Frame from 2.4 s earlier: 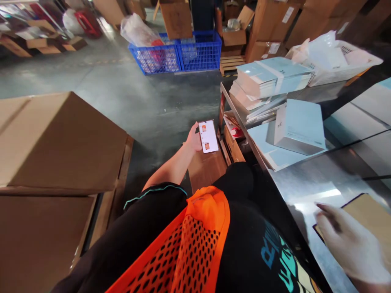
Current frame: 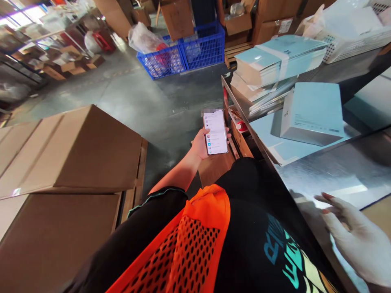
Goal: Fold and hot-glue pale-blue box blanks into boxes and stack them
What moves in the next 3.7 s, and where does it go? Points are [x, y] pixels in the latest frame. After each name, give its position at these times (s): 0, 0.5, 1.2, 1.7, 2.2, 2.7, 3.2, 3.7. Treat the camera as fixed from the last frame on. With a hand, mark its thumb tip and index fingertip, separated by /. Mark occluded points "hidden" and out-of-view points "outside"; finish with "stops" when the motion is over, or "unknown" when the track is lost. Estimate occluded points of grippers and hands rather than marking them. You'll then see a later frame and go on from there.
smartphone: [215, 132] [225, 143] [230, 154] [231, 155] [237, 159] [235, 160] [239, 161] [233, 156]
left hand: [211, 129]/[223, 122] [212, 128]/[235, 133] [225, 137]/[236, 143] [225, 136]/[234, 143] [229, 139]/[242, 148] [227, 141]/[239, 148] [226, 145]/[248, 153] [235, 161]/[243, 152]
right hand: [314, 206]/[311, 194] [245, 175]/[244, 168] [238, 176]/[239, 176] [239, 179]/[239, 178] [237, 180]/[242, 178] [237, 181]/[241, 179] [239, 168]/[244, 181] [247, 164]/[248, 177]

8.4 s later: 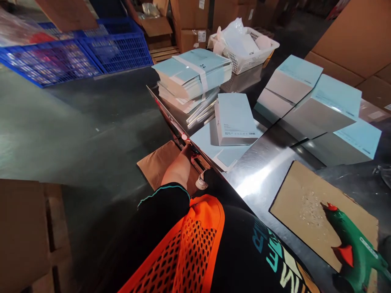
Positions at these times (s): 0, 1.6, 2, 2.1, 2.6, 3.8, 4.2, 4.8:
pale-blue folded box: [235, 119] [247, 119] [288, 180] [299, 185] [282, 175] [286, 183] [295, 193] [291, 193]
green hot glue gun: [356, 242] [356, 242] [356, 242] [356, 242] [356, 242] hidden outside outside

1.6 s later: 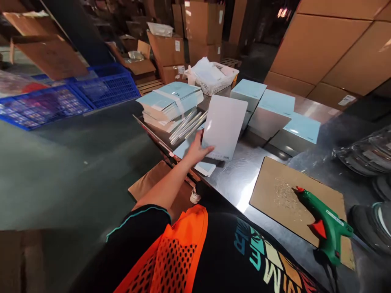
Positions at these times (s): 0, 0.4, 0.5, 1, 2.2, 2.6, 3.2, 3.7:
pale-blue folded box: [223, 129] [265, 174] [271, 176] [256, 170] [260, 175] [268, 182] [266, 183] [263, 188]
green hot glue gun: [326, 221] [326, 221] [326, 221] [326, 221] hidden [358, 239] [376, 235] [347, 223]
left hand: [214, 147]/[205, 132] [235, 190]/[225, 162] [243, 194]/[234, 162] [241, 185]/[238, 161] [273, 175]/[262, 159] [290, 190]/[280, 170] [287, 188]/[276, 171] [286, 184]/[272, 168]

